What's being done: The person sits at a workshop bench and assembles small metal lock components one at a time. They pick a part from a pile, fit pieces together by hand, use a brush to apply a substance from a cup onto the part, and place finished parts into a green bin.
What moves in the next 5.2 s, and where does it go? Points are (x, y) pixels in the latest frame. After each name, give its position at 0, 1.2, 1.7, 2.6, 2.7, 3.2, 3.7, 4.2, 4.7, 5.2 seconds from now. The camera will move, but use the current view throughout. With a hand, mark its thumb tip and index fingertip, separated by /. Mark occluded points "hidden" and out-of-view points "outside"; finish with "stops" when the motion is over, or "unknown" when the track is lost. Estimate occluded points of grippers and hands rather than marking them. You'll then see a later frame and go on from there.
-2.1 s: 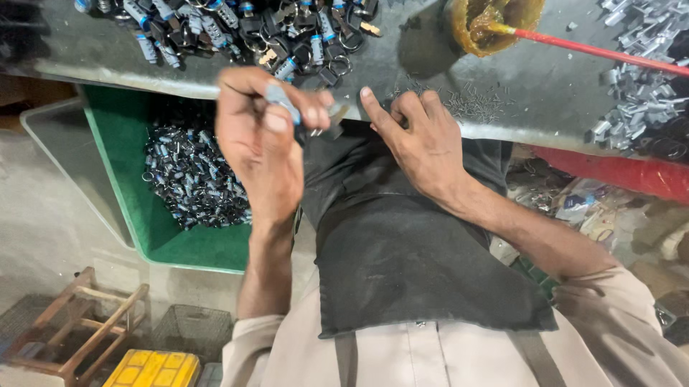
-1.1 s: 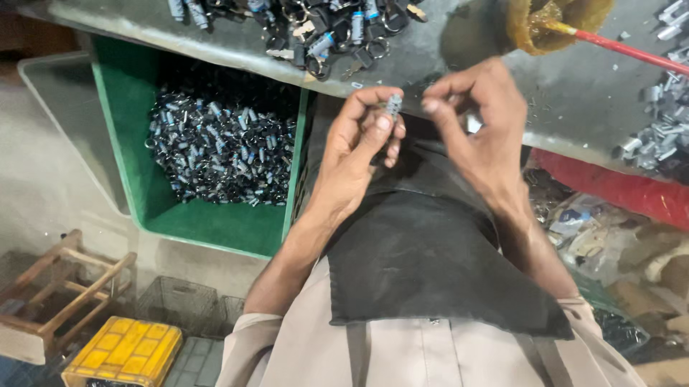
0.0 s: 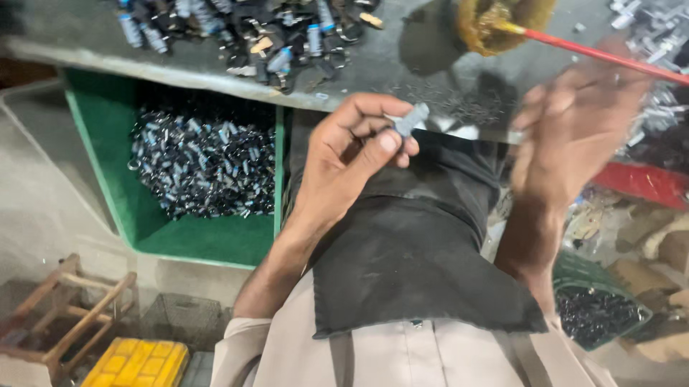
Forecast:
grey and blue lock cylinder with keys: hidden hidden hidden hidden hidden hidden (320, 51) (411, 134) (404, 140) (413, 140)
left hand: (391, 140)/(402, 116) (243, 173)/(236, 157) (372, 164)/(369, 150) (386, 137)/(383, 134) (389, 125)/(383, 124) (326, 45)/(305, 37) (325, 68)/(302, 68) (405, 144)/(392, 131) (407, 158)/(407, 134) (408, 157)/(416, 138)
right hand: (552, 79)/(598, 53) (380, 126)/(376, 94) (393, 156)/(400, 144) (422, 138)/(429, 137) (418, 132)/(418, 125) (418, 171)/(432, 166) (458, 162)/(468, 158) (455, 155)/(463, 141) (432, 151)/(448, 143) (424, 149)/(440, 145)

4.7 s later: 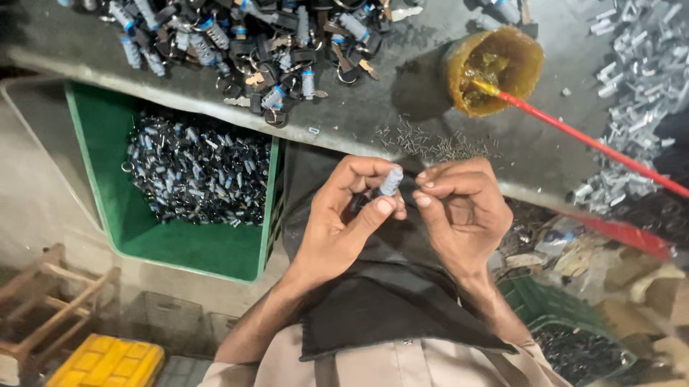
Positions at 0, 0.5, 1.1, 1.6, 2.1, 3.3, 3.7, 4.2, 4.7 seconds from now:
red-handled brush: (587, 140) (587, 140) (587, 140) (610, 149) (594, 126) stops
grey and blue lock cylinder with keys: (391, 182) (400, 181) (419, 167) (449, 106) hidden hidden hidden hidden hidden
left hand: (391, 201)/(394, 176) (393, 198)/(403, 179) (401, 187)/(412, 165) (416, 120)/(436, 113) (319, 115)/(317, 95) unknown
right hand: (419, 193)/(433, 188) (411, 190)/(426, 190) (536, 166)/(578, 140) (641, 163)/(642, 154) (512, 156)/(508, 137) (475, 156)/(475, 149) (495, 171)/(495, 169) (506, 161)/(503, 163) (439, 179)/(445, 162)

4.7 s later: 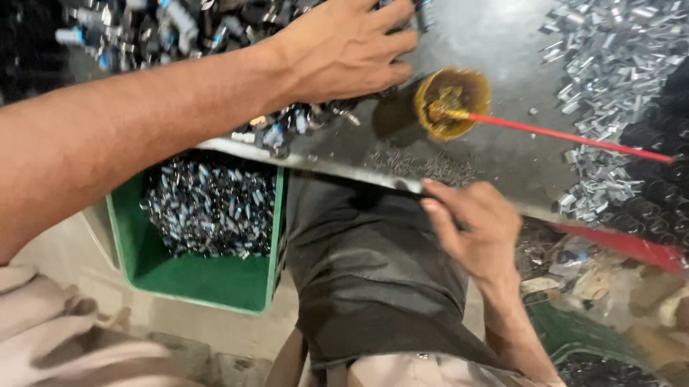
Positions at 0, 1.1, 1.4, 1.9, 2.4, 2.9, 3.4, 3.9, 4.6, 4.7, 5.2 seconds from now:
red-handled brush: (560, 135) (560, 135) (560, 135) (560, 135) (563, 145) (563, 143) (547, 153) stops
grey and blue lock cylinder with keys: hidden (378, 195) (388, 200) (405, 184) (422, 132) (420, 144) hidden hidden hidden hidden hidden
left hand: (386, 78)/(384, 66) (371, 207)/(379, 184) (381, 212)/(389, 193) (385, 194)/(396, 178) (397, 140)/(417, 134) (387, 154)/(408, 144) (234, 202)/(226, 191) (347, 44)/(346, 48) (397, 195)/(409, 178) (397, 197)/(409, 180) (398, 199)/(413, 182)
right hand: (430, 197)/(433, 181) (405, 206)/(416, 199) (400, 209)/(411, 204) (530, 160)/(560, 131) (608, 152)/(600, 151) (593, 151)/(581, 143) (378, 191)/(375, 164) (380, 193)/(369, 183) (418, 194)/(430, 192) (418, 193)/(429, 191) (421, 196)/(435, 194)

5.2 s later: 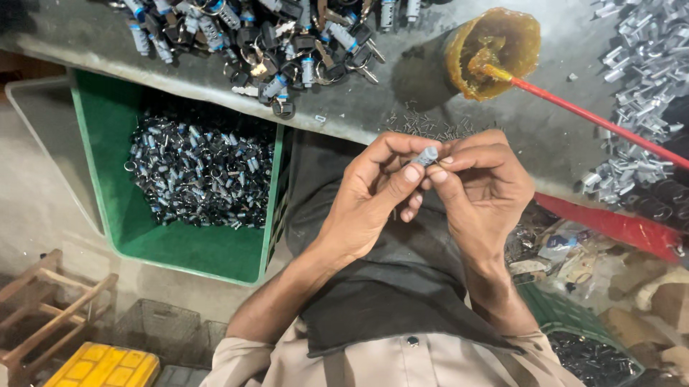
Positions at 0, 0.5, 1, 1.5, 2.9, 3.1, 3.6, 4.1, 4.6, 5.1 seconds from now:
red-handled brush: (598, 121) (598, 121) (631, 96) (640, 125) (602, 117) stops
grey and blue lock cylinder with keys: (425, 158) (428, 166) (457, 130) (465, 100) hidden hidden hidden hidden hidden hidden
grey and blue lock cylinder with keys: hidden hidden hidden hidden hidden (342, 94) (387, 157) (396, 168) (401, 170) (425, 138)
left hand: (416, 169)/(431, 151) (416, 172)/(436, 159) (433, 142)/(440, 133) (427, 118)/(443, 113) outside (328, 102)/(361, 112) (381, 168)/(389, 152) (390, 177)/(401, 161) (393, 178)/(407, 162) (401, 153)/(416, 134)
right hand: (438, 168)/(453, 166) (437, 177)/(462, 156) (602, 92)/(609, 84) (629, 106)/(621, 102) (383, 155)/(382, 121) (380, 154)/(376, 134) (397, 171)/(406, 162) (409, 177)/(421, 168) (410, 179)/(427, 172) (538, 141)/(602, 111)

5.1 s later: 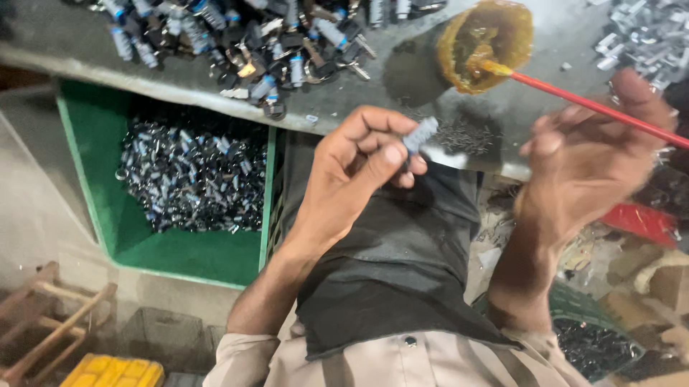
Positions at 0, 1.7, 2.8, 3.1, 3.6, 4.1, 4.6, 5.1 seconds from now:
grey and blue lock cylinder with keys: hidden hidden (369, 159) (359, 112) (389, 149) (397, 156) (424, 148) (445, 81)
left hand: (396, 151)/(410, 130) outside (384, 166)/(380, 167) (375, 111)/(364, 104) (382, 162)/(392, 146) (389, 164)/(403, 150) (398, 161)/(414, 140) (410, 96)/(429, 87)
right hand: (534, 132)/(598, 99) (380, 160)/(377, 150) (405, 176)/(411, 166) (409, 152)/(422, 151) (401, 159)/(413, 153) (414, 166)/(423, 159) (510, 139)/(555, 102) (636, 117)/(628, 115)

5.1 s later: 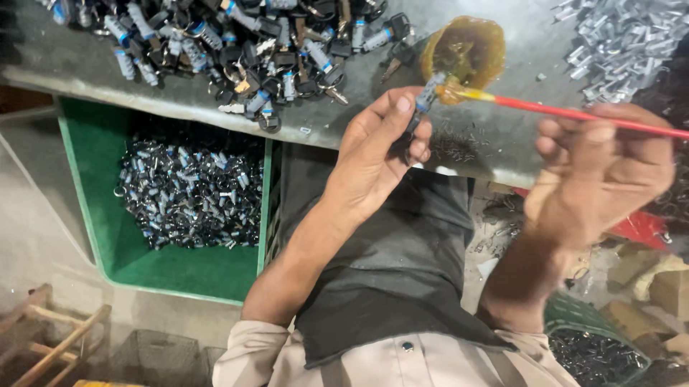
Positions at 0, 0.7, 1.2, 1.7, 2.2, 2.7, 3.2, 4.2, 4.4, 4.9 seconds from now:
red-handled brush: (576, 115) (560, 107) (560, 107) (560, 107) (560, 107) (582, 110) (576, 126) (562, 109) stops
grey and blue lock cylinder with keys: (377, 40) (377, 40) (361, 60) (397, 159) (404, 169) (414, 92) (429, 102) hidden hidden hidden
grey and blue lock cylinder with keys: hidden hidden hidden hidden hidden hidden hidden hidden (373, 32) (351, 148)
left hand: (398, 107)/(415, 99) (231, 175)/(224, 159) (359, 66)/(353, 47) (395, 165)/(407, 146) (394, 169)/(414, 159) (393, 107)/(407, 102) (398, 117)/(417, 112) (381, 55)/(350, 37) (370, 49)/(355, 26) (343, 141)/(364, 148)
right hand: (608, 122)/(601, 120) (360, 163)/(356, 130) (357, 161)/(354, 148) (410, 178)/(426, 173) (411, 179)/(440, 161) (581, 112)/(584, 106) (599, 129)/(584, 127) (378, 153)/(389, 132) (369, 168)/(366, 136) (391, 171)/(400, 162)

